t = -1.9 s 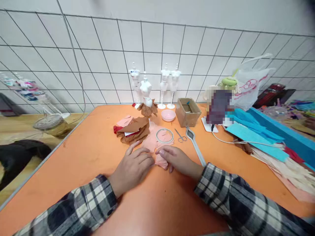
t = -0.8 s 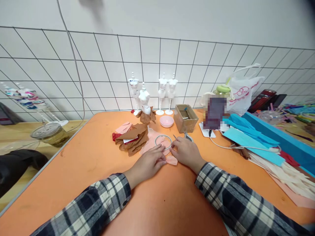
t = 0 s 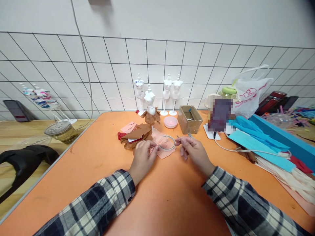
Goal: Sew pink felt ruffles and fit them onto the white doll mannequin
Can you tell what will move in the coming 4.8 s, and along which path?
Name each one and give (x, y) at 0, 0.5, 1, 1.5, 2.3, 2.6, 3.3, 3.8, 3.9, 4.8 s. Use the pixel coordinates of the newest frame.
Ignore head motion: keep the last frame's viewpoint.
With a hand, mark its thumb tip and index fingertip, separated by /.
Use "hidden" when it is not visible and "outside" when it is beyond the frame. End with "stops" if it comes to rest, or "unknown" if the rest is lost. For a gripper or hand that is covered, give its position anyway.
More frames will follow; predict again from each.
small pink felt ruffle: (161, 151) (163, 151) (164, 154) (164, 155) (170, 176) (168, 170) (162, 152) (164, 149) (167, 150) (170, 157)
left hand: (157, 147)/(156, 149) (162, 152)/(161, 155) (164, 153)/(164, 156) (165, 153)/(165, 156) (166, 171)/(166, 173) (163, 165)/(163, 168) (159, 148)/(159, 150) (161, 149)/(161, 151) (163, 151)/(162, 153) (166, 156)/(166, 157)
right hand: (181, 140)/(174, 142) (165, 154)/(162, 158) (164, 152)/(166, 157) (164, 153)/(166, 157) (168, 168)/(170, 170) (168, 163)/(169, 164) (169, 156)/(165, 152) (165, 155)/(165, 144) (164, 155)/(165, 144) (169, 155)/(171, 159)

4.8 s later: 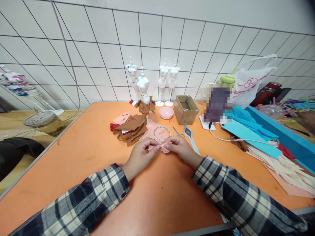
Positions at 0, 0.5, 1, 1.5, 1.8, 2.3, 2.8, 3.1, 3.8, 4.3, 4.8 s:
small pink felt ruffle: (164, 147) (164, 146) (161, 145) (167, 159) (163, 151) (158, 145) (158, 142) (162, 142) (163, 143) (161, 148) (161, 146)
left hand: (160, 146)/(161, 148) (159, 146)/(160, 147) (158, 151)/(161, 150) (158, 157)/(164, 158) (158, 155)/(159, 157) (160, 145)/(159, 148) (156, 140)/(158, 140) (158, 145)/(158, 146) (159, 147)/(160, 145) (162, 146)/(163, 149) (161, 150)/(161, 151)
right hand: (164, 145)/(165, 149) (165, 144)/(163, 146) (164, 146)/(164, 148) (164, 152)/(165, 153) (164, 150)/(164, 151) (163, 148)/(164, 150) (159, 150)/(159, 144) (162, 153)/(159, 133) (165, 156)/(164, 137) (163, 146)/(160, 139) (165, 143)/(163, 128)

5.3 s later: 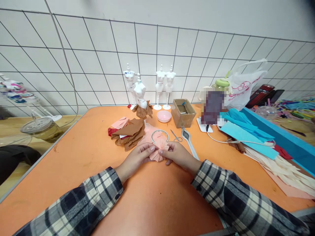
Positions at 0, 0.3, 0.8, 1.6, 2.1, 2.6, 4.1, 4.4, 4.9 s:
small pink felt ruffle: (158, 152) (159, 148) (159, 150) (157, 151) (158, 152) (160, 153) (152, 147) stops
small metal scissors: (177, 137) (177, 137) (177, 137) (177, 137) (177, 137) (177, 137) (176, 138) (172, 139) (156, 163)
left hand: (157, 149)/(159, 150) (161, 155)/(160, 159) (161, 153)/(158, 160) (158, 148)/(153, 158) (159, 154)/(161, 152) (158, 157)/(158, 161) (152, 147)/(150, 155) (150, 145)/(150, 154) (150, 145)/(149, 155)
right hand: (157, 151)/(162, 154) (156, 157)/(158, 144) (158, 156)/(154, 147) (160, 151)/(158, 150) (160, 151)/(156, 149) (157, 157)/(154, 152) (182, 142)/(182, 143) (174, 145)/(175, 144) (154, 170)/(160, 165)

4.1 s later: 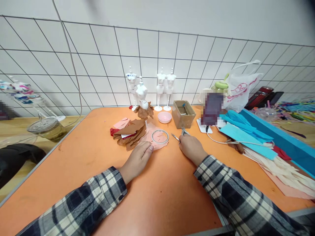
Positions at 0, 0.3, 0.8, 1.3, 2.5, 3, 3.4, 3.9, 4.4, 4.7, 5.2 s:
small pink felt ruffle: (153, 147) (152, 146) (153, 146) (154, 149) (155, 150) (155, 150) (155, 151) stops
small metal scissors: (177, 138) (172, 139) (159, 161) (160, 161) (160, 159) (162, 156) (161, 158) stops
left hand: (153, 146)/(152, 154) (151, 144)/(151, 153) (151, 145)/(150, 155) (153, 149)/(151, 159) (156, 149)/(153, 160) (156, 150)/(153, 160) (155, 150)/(153, 160) (156, 152)/(152, 160) stops
right hand: (183, 142)/(182, 143) (174, 145)/(175, 144) (155, 169)/(161, 164) (155, 167)/(161, 167) (156, 167)/(161, 167) (159, 165)/(162, 167) (159, 165)/(160, 166) (163, 167)/(162, 168) (162, 167)/(162, 168) (161, 168)/(160, 169) (159, 169)/(165, 170)

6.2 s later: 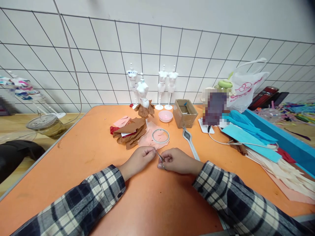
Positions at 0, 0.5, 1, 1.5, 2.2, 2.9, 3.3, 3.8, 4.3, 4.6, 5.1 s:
small pink felt ruffle: (156, 151) (155, 150) (157, 146) (155, 150) (154, 154) (154, 157) (154, 154) (154, 160) (155, 159) (155, 158) (158, 159)
small metal scissors: (161, 159) (161, 159) (167, 142) (165, 158) (166, 159) (164, 160) (167, 156) (166, 165) (165, 168) (164, 166) (164, 151)
left hand: (156, 152)/(149, 159) (157, 151)/(151, 160) (155, 145)/(158, 152) (157, 149)/(153, 159) (157, 155)/(151, 164) (158, 160)/(151, 169) (158, 155)/(153, 164) (159, 163)/(152, 172) (158, 162)/(151, 172) (159, 163)/(152, 172) (161, 163)/(162, 169)
right hand: (158, 168)/(163, 168) (158, 166)/(159, 167) (163, 145)/(161, 146) (164, 161)/(163, 169) (168, 165)/(163, 173) (165, 169)/(162, 171) (168, 161)/(165, 169) (170, 172)/(164, 181) (164, 176)/(161, 179) (163, 173)/(161, 178) (159, 157)/(157, 153)

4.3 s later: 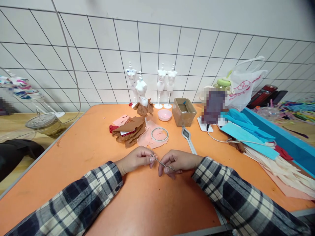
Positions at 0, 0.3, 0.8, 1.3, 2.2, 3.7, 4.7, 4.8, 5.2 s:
small pink felt ruffle: (154, 157) (154, 156) (157, 157) (158, 153) (157, 145) (155, 147) (158, 151) stops
small metal scissors: (164, 165) (163, 163) (163, 149) (166, 140) (169, 140) (164, 147) (162, 158) (163, 157) (166, 148)
left hand: (157, 160)/(151, 169) (158, 161)/(151, 170) (160, 160)/(161, 167) (159, 152)/(160, 160) (149, 140)/(151, 133) (155, 144)/(151, 155) (159, 155)/(161, 147) (158, 154)/(161, 152) (157, 151)/(156, 153)
right hand: (163, 173)/(160, 177) (162, 170)/(160, 176) (158, 155)/(156, 151) (166, 147)/(165, 147) (160, 145)/(161, 144) (159, 151)/(155, 148) (162, 154)/(158, 157) (162, 153)/(157, 156) (156, 152)/(157, 150)

